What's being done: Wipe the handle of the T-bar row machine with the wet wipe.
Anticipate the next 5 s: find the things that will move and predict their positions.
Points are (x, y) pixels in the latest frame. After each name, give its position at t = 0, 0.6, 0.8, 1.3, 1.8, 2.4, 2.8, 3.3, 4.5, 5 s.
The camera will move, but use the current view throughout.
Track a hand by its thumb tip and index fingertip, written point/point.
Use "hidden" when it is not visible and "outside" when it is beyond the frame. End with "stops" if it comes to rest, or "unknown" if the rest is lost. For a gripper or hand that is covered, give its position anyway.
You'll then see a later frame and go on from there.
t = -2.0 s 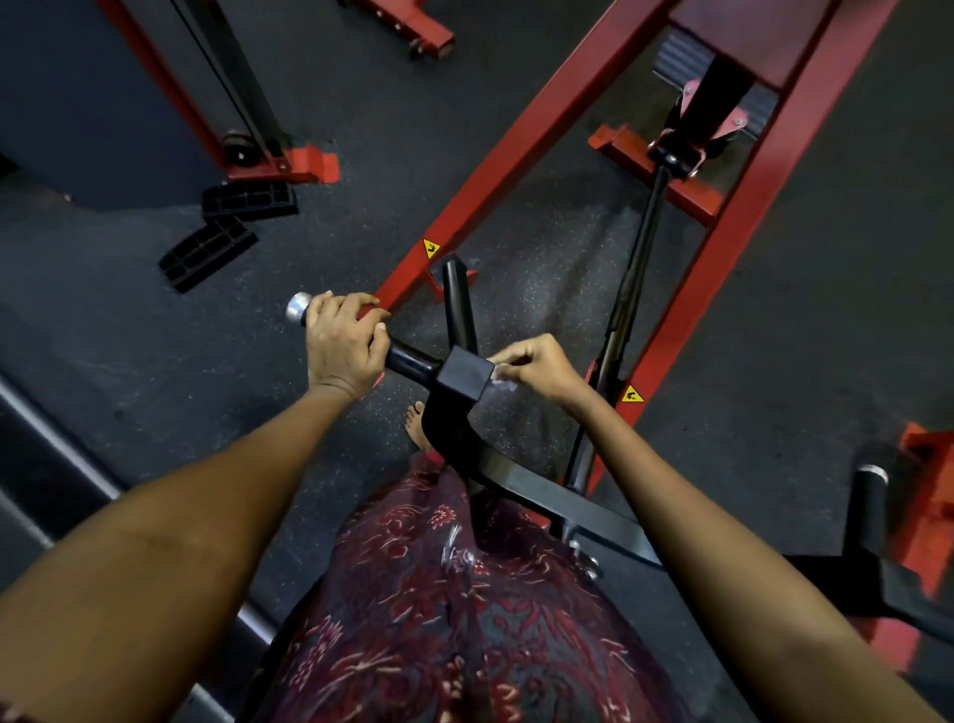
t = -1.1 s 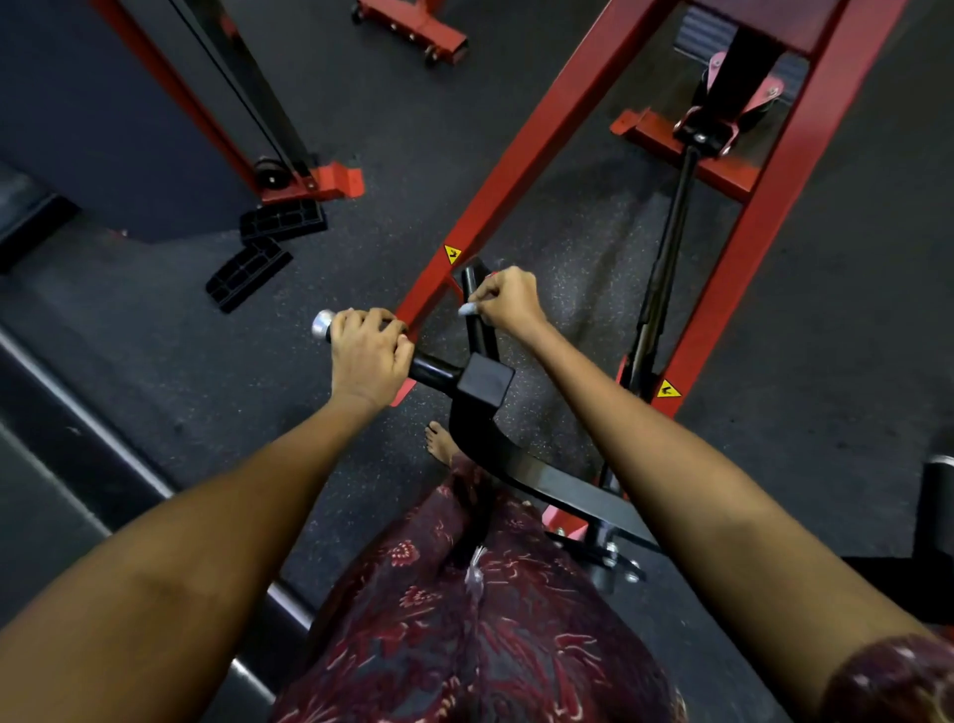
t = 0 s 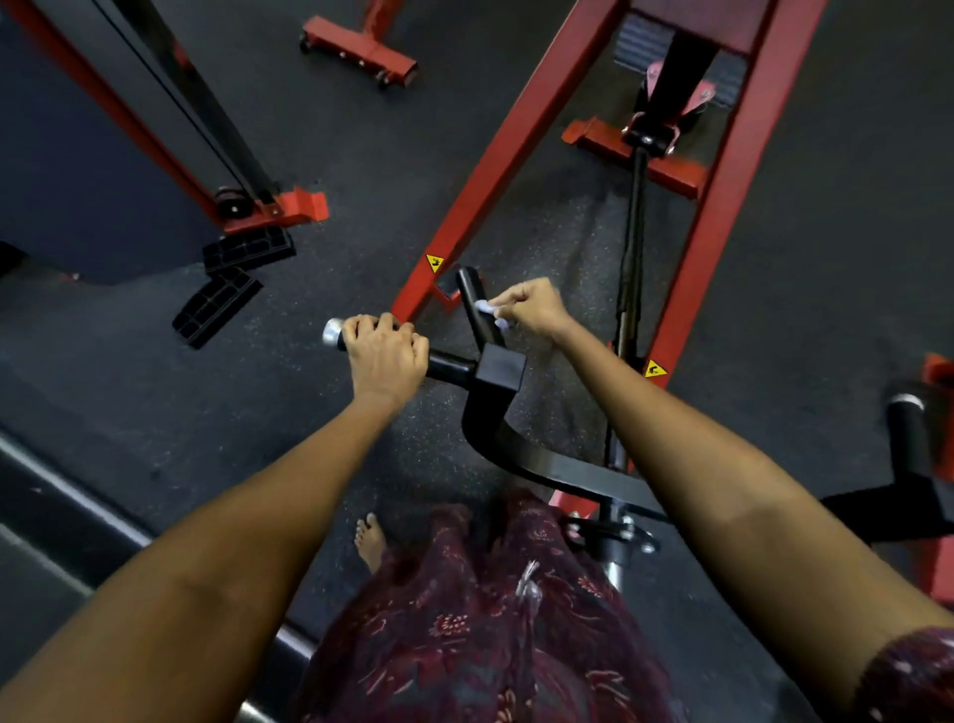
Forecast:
small white wet wipe: (489, 310) (457, 343) (455, 360) (440, 358) (409, 352) (449, 367) (391, 341) (371, 339) (381, 335) (368, 349)
left hand: (411, 339)/(400, 361) (380, 329)/(372, 313) (350, 322)/(357, 323) (347, 320)/(351, 336) (347, 325)/(346, 335) (347, 328)/(343, 340) (317, 376)/(349, 316) (326, 386)/(348, 312) (311, 363)/(344, 307) (292, 345)/(350, 316)
right hand: (492, 314)/(492, 311) (453, 338)/(463, 341) (455, 369)/(463, 368) (439, 372)/(446, 364) (405, 364)/(415, 348) (440, 364)/(454, 369) (388, 348)/(401, 343) (381, 350)/(392, 343) (377, 348)/(387, 336) (361, 365)/(366, 358)

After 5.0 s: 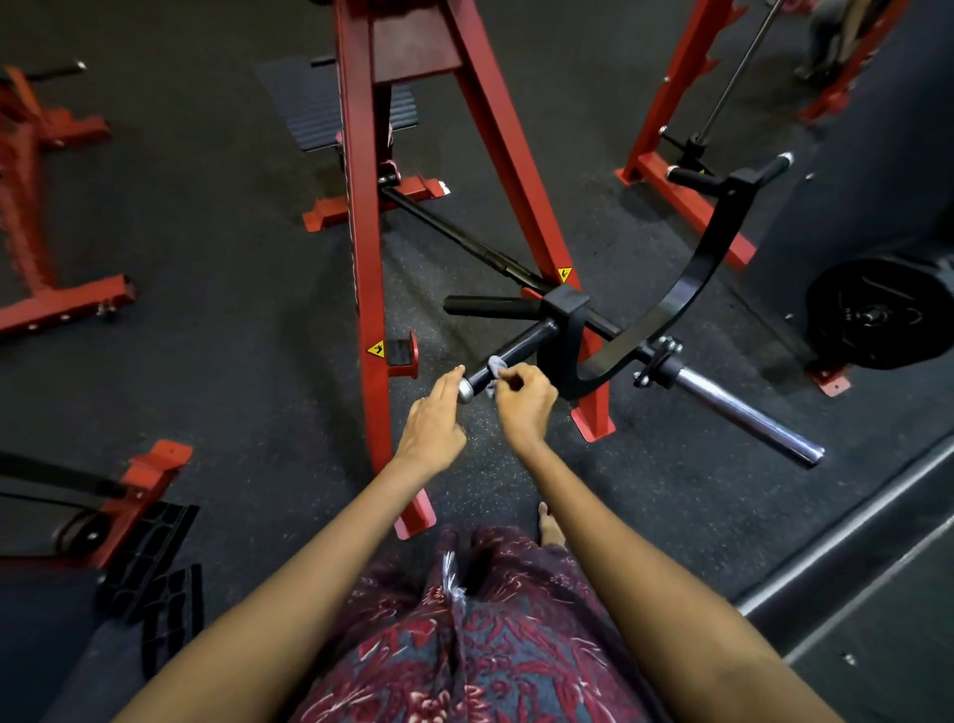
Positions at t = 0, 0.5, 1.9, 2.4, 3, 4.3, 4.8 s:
small white wet wipe: (496, 368) (553, 320) (479, 367) (397, 403) (207, 420) (174, 146) (111, 57)
left hand: (446, 427)/(461, 365) (467, 421)/(465, 368) (467, 431)/(448, 366) (410, 476)/(363, 417) (185, 502)/(126, 462) (151, 165)/(131, 151) (98, 78)/(79, 68)
right hand: (504, 382)/(501, 375) (558, 333)/(553, 325) (488, 377)/(480, 376) (417, 406)/(405, 399) (198, 434)/(222, 415) (173, 145)/(182, 144) (105, 52)/(120, 60)

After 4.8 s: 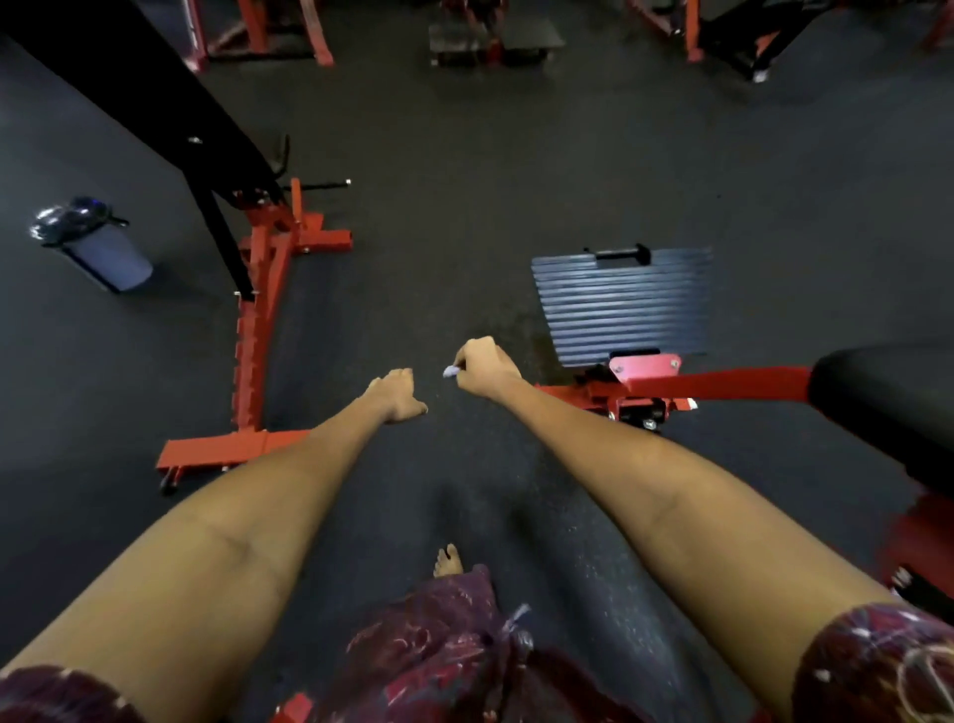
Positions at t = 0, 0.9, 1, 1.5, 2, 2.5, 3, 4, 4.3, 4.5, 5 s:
small white wet wipe: (452, 371) (419, 140) (417, 126) (458, 72) (565, 63) (676, 75) (796, 99) outside outside outside outside
left hand: (428, 399)/(405, 366) (376, 159)/(373, 148) (375, 152)/(372, 148) (425, 79)/(426, 79) (533, 62)/(538, 63) (657, 64)/(661, 68) (780, 94)/(785, 101) outside outside outside outside
right hand: (448, 370)/(459, 371) (414, 137)/(428, 142) (415, 127)/(428, 130) (459, 68)/(469, 74) (568, 61)/(571, 66) (676, 76)/(682, 80) (790, 98)/(794, 107) outside outside outside outside

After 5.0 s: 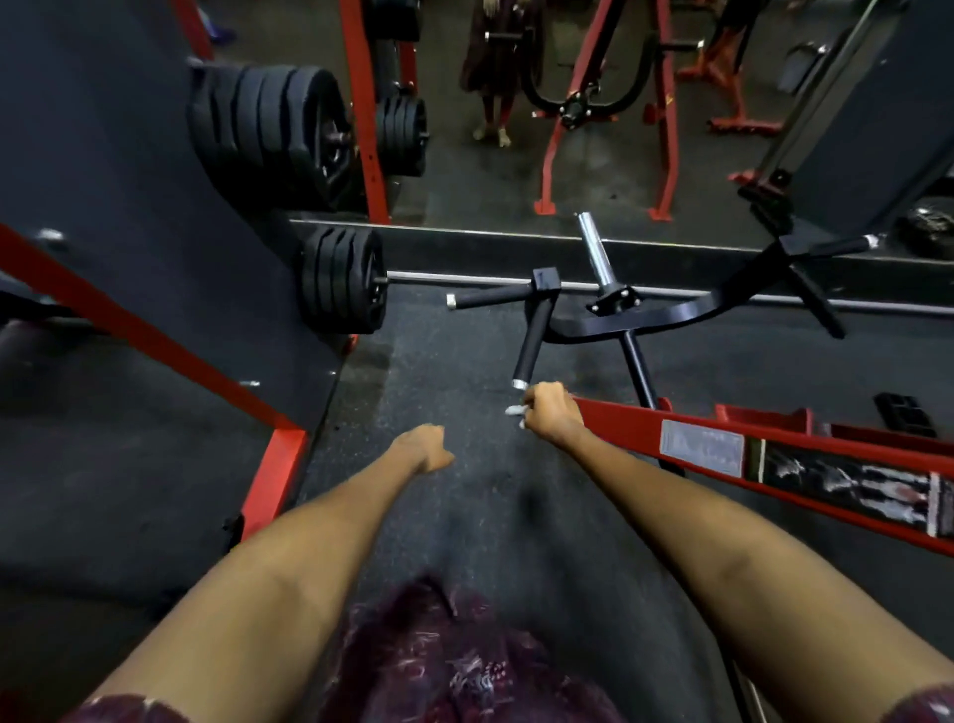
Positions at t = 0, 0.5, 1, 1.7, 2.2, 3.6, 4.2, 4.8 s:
small white wet wipe: (516, 410) (539, 283) (533, 267) (514, 277) (511, 282) (451, 294) (480, 296) (500, 294)
left hand: (450, 452)/(434, 437) (462, 324)/(447, 297) (459, 315)/(458, 296) (452, 311)/(456, 292) (452, 313)/(456, 295) (449, 318)/(447, 289) (468, 328)/(462, 282) (467, 331)/(461, 283)
right hand: (533, 419)/(528, 415) (543, 288)/(543, 292) (540, 275)/(538, 269) (519, 285)/(518, 281) (516, 287)/(514, 284) (469, 289)/(457, 293) (497, 290)/(483, 293) (513, 292)/(505, 294)

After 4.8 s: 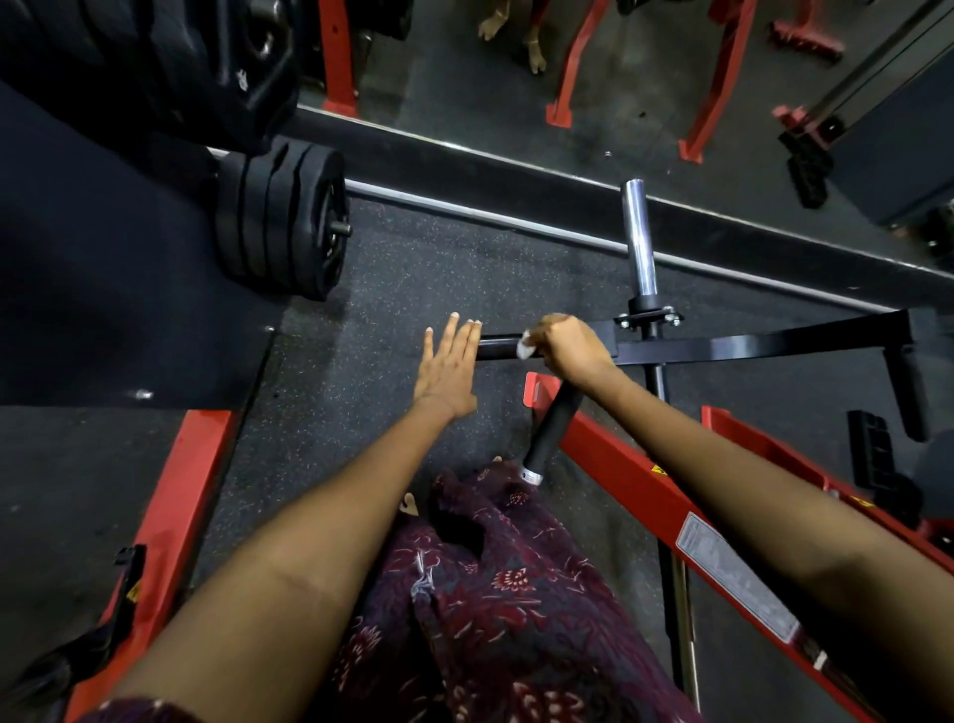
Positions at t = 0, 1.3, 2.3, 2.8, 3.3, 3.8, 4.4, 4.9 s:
small white wet wipe: (526, 347) (561, 325) (537, 337) (526, 347) (547, 328) (565, 339) (528, 337) (581, 370)
right hand: (548, 352)/(534, 347) (567, 347)/(564, 338) (535, 358)/(529, 350) (541, 357)/(530, 342) (568, 338)/(560, 328) (571, 349)/(569, 342) (523, 355)/(521, 338) (590, 381)/(589, 371)

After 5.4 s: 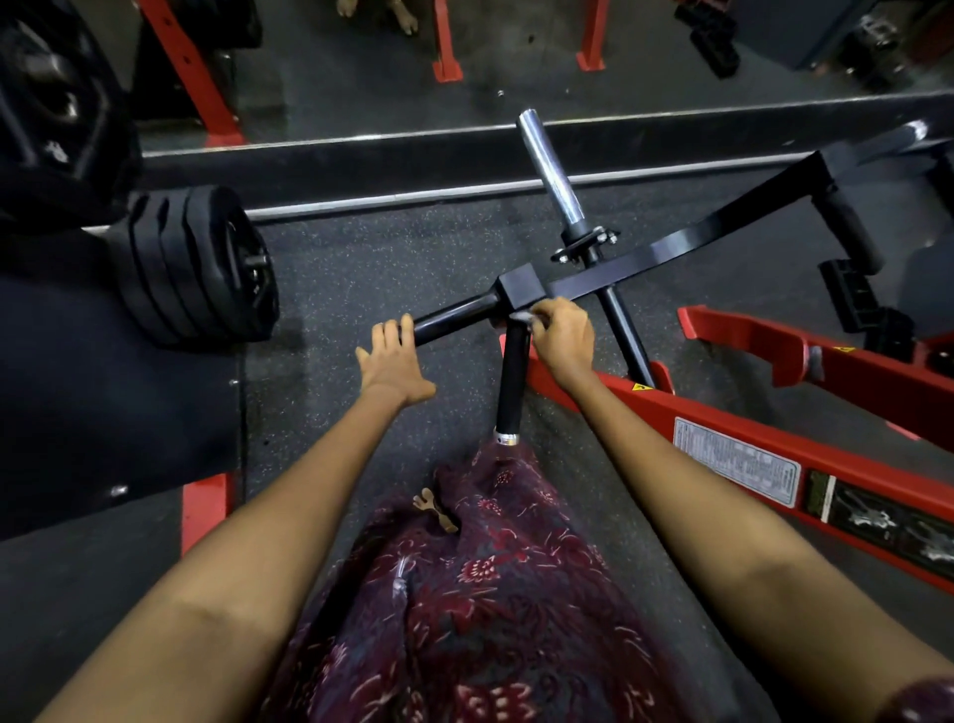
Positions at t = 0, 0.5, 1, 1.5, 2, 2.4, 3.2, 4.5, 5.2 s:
small white wet wipe: (522, 316) (518, 334) (511, 336) (499, 382) (501, 379) (504, 354) (501, 382) (503, 393) (496, 424)
left hand: (434, 386)/(400, 312) (434, 389)/(401, 314) (435, 369)/(406, 311) (424, 352)/(442, 297) (431, 355)/(469, 309) (430, 353)/(469, 312) (417, 354)/(471, 315) stops
right hand: (538, 319)/(535, 313) (532, 343)/(524, 335) (526, 346)/(519, 336) (516, 378)/(502, 369) (515, 392)/(507, 380) (519, 371)/(507, 355) (516, 388)/(503, 376) (518, 415)/(505, 397) (509, 439)/(495, 422)

